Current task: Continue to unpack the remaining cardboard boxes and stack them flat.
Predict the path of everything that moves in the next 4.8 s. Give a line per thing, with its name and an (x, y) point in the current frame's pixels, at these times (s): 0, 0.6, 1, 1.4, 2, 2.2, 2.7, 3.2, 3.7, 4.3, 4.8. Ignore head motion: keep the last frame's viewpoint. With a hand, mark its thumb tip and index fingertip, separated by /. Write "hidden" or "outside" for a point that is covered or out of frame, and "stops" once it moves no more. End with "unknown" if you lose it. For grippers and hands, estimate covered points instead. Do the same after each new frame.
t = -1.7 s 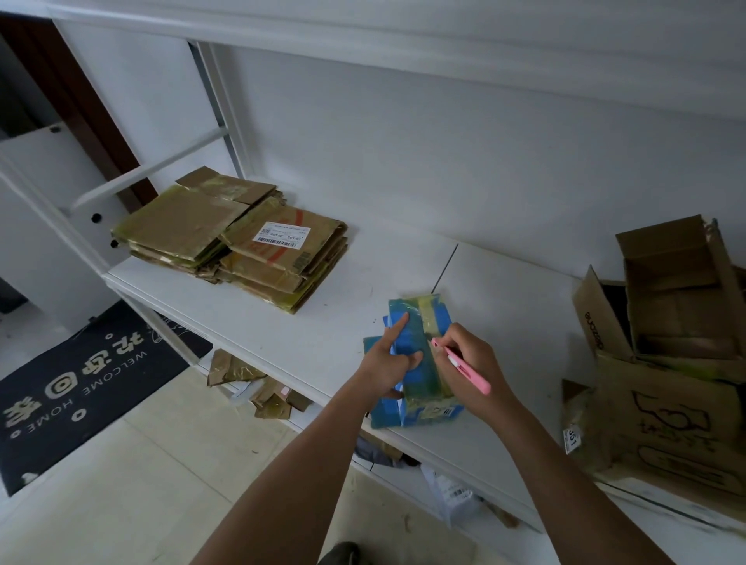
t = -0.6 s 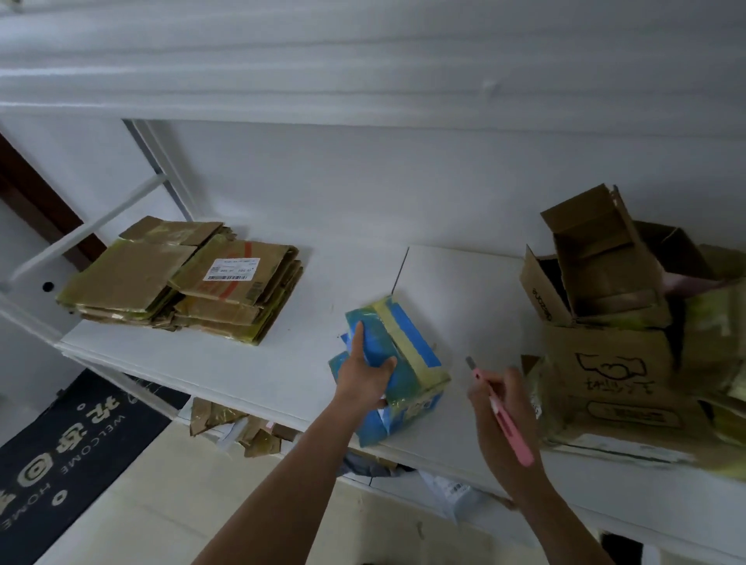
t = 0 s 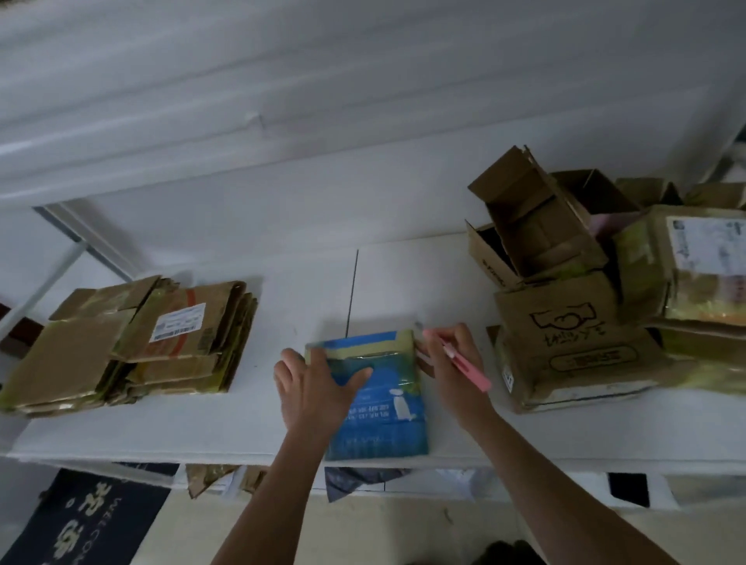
blue cardboard box: (373, 394) (373, 397) (372, 397) (371, 397) (373, 397) (374, 395) (370, 376) (379, 351) (382, 369) stops
pink utility knife: (459, 362) (464, 382) (465, 376) (468, 401) (485, 426) (489, 416) (445, 406) (464, 360) (469, 358) (468, 355) (494, 397)
left hand: (366, 365)/(325, 351) (381, 390)/(345, 343) (378, 390)/(345, 345) (381, 392)/(344, 346) (374, 381)/(346, 343) (364, 365)/(326, 341) (355, 352)/(322, 348) (371, 343)/(340, 317) (371, 360)/(355, 326) stops
right hand: (431, 335)/(433, 339) (436, 358)/(435, 361) (431, 354)/(432, 363) (435, 374)/(436, 383) (438, 398)/(439, 408) (455, 382)/(455, 387) (426, 364)/(420, 371) (443, 329)/(442, 333) (439, 337)/(438, 340) (435, 337)/(435, 345) (456, 373)/(458, 380)

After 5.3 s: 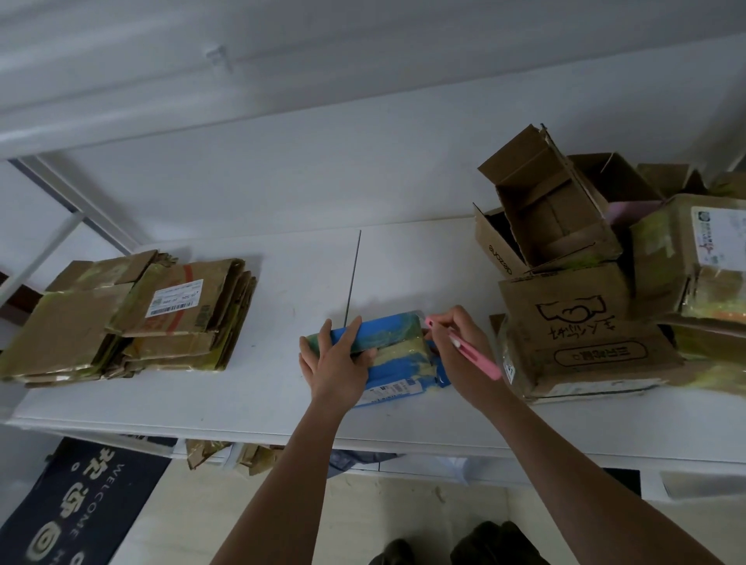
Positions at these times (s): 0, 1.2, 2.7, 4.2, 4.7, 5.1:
blue cardboard box: (379, 358) (380, 357) (294, 375) (307, 394) (311, 389) (313, 387)
pink utility knife: (465, 348) (498, 378) (395, 349) (395, 349) (400, 380) (412, 349)
left hand: (366, 344)/(357, 315) (364, 341)/(353, 318) (282, 373)/(264, 351) (299, 393)/(306, 346) (320, 377)/(311, 346) (305, 362)/(303, 340)
right hand: (437, 323)/(436, 329) (456, 348)/(458, 358) (284, 361)/(303, 307) (351, 393)/(353, 377) (413, 371)/(393, 356) (419, 338)/(421, 334)

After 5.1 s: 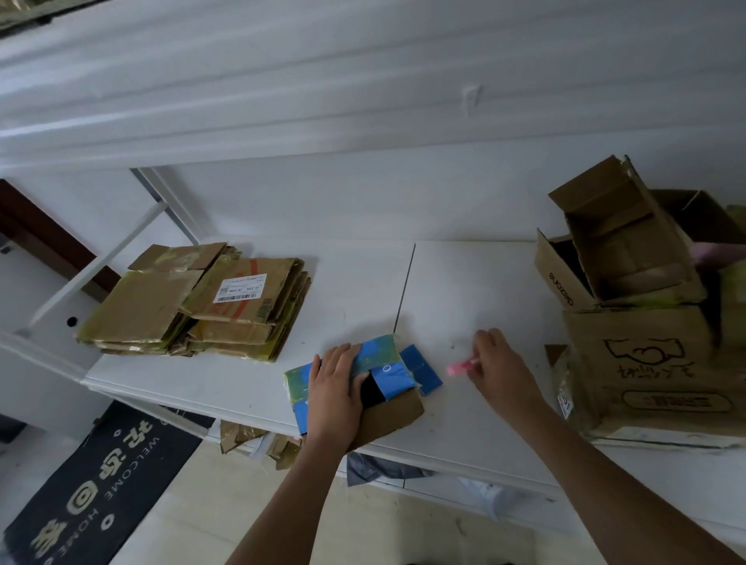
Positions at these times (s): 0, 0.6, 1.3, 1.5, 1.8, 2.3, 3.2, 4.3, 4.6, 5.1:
blue cardboard box: (364, 390) (363, 391) (364, 396) (366, 390) (367, 386) (365, 388) (367, 382) (350, 402) (349, 405) (356, 409)
pink utility knife: (464, 367) (455, 361) (489, 325) (470, 338) (463, 366) (450, 372) (489, 388) (481, 387) stops
left hand: (359, 365)/(358, 344) (355, 364)/(358, 347) (356, 367)/(363, 353) (358, 358)/(363, 347) (357, 357)/(362, 346) (355, 357)/(362, 347) (346, 342)/(355, 351) (325, 365)/(260, 308) (307, 386)/(251, 361) (291, 459)/(301, 437)
right hand: (472, 357)/(475, 353) (425, 362)/(423, 364) (464, 319)/(460, 322) (440, 331)/(433, 333) (439, 351)/(429, 348) (425, 357)/(415, 356) (480, 383)/(479, 364) (403, 353)/(398, 366) (399, 341)/(393, 348) (429, 439)/(391, 425)

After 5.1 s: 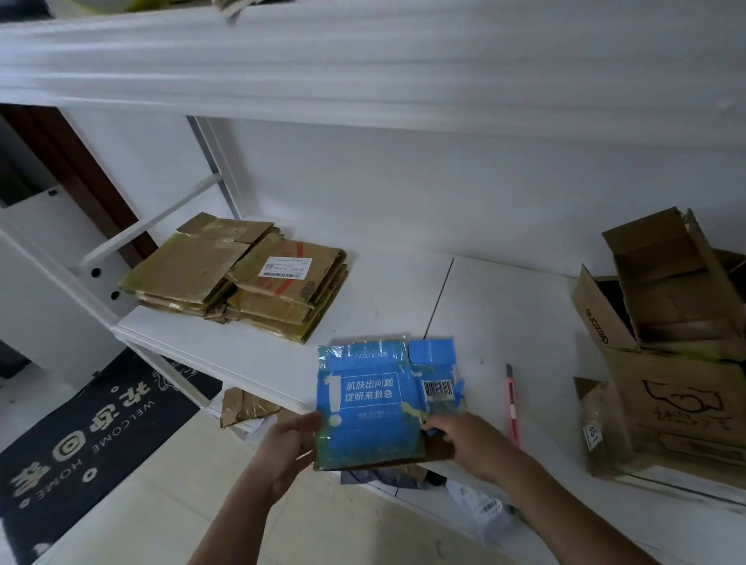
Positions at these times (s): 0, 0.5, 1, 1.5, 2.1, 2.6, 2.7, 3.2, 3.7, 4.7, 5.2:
blue cardboard box: (385, 402) (380, 405) (377, 401) (381, 407) (284, 315) (119, 249) (125, 243) (180, 244) (167, 237) (215, 233) (215, 233)
left hand: (316, 438)/(327, 419) (327, 420)/(317, 417) (343, 418)/(336, 384) (337, 394)/(333, 391) (246, 360)/(253, 360) (111, 291)/(103, 286) (121, 275)/(101, 269) (179, 289)/(174, 262) (170, 288)/(169, 274) (454, 348)/(457, 328) (588, 424)/(585, 395)
right hand: (454, 444)/(416, 424) (409, 400)/(417, 393) (395, 408)/(416, 373) (407, 406)/(423, 376) (330, 340)/(355, 297) (165, 284)/(184, 243) (175, 266)/(191, 243) (213, 283)/(216, 253) (204, 263)/(195, 233) (573, 361)/(575, 399) (743, 469)/outside

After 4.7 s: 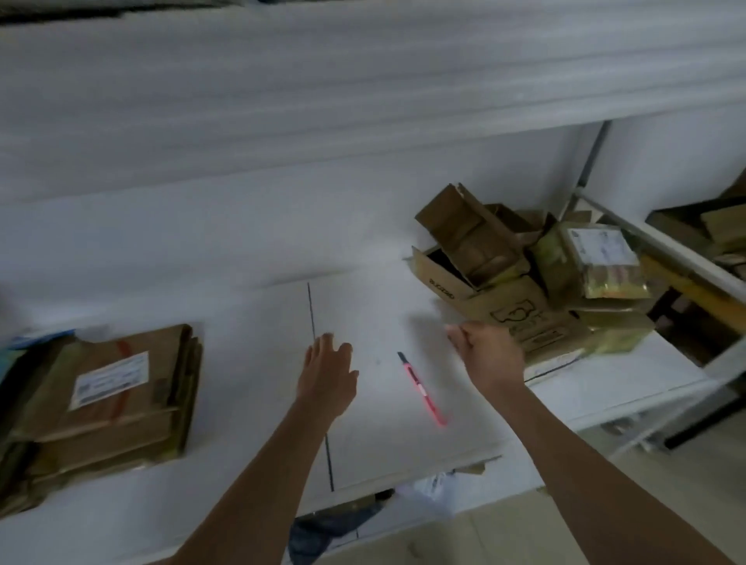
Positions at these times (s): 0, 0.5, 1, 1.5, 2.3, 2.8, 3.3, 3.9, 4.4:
pink utility knife: (422, 389) (422, 389) (422, 389) (422, 389) (422, 389) (426, 384) (477, 362) (458, 391) (398, 345)
brown box with handshake print and white label: (530, 326) (533, 330) (478, 320) (352, 345) (360, 389) (388, 374) (420, 370) (418, 405) (407, 411)
left hand: (356, 365)/(348, 344) (478, 366)/(464, 345) (416, 333)/(411, 299) (295, 324)/(299, 321) (329, 354)/(312, 346) (331, 349)/(328, 344) (359, 374)/(341, 373) (365, 384)/(341, 382) (356, 389)/(334, 388)
right hand: (449, 324)/(464, 352) (564, 340)/(585, 335) (494, 321)/(505, 292) (379, 329)/(385, 320) (392, 370)/(390, 367) (440, 405)/(412, 374) (466, 354)/(455, 340) (434, 384)/(430, 384) (368, 353)/(366, 354)

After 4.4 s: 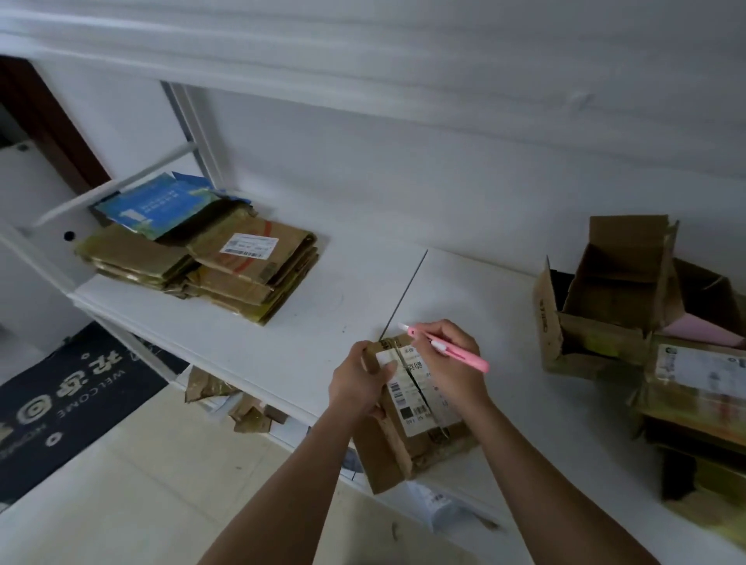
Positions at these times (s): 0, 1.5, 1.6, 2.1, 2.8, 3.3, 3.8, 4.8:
pink utility knife: (446, 348) (533, 486) (561, 489) (595, 455) (574, 432) (569, 429) (566, 455) (548, 464)
brown box with handshake print and white label: (410, 408) (411, 408) (415, 407) (428, 409) (439, 409) (439, 406) (440, 405) (408, 387)
left hand: (392, 361)/(377, 348) (383, 356)/(371, 348) (381, 354)/(365, 349) (433, 393)/(406, 344) (444, 398)/(416, 350) (443, 394)/(414, 345) (445, 394)/(416, 343) (417, 351)/(389, 325)
right hand: (417, 338)/(415, 338) (476, 462)/(482, 468) (494, 462)/(500, 470) (553, 426)/(542, 427) (533, 396)/(534, 403) (530, 392)/(531, 400) (526, 413)/(529, 424) (513, 416)/(513, 425)

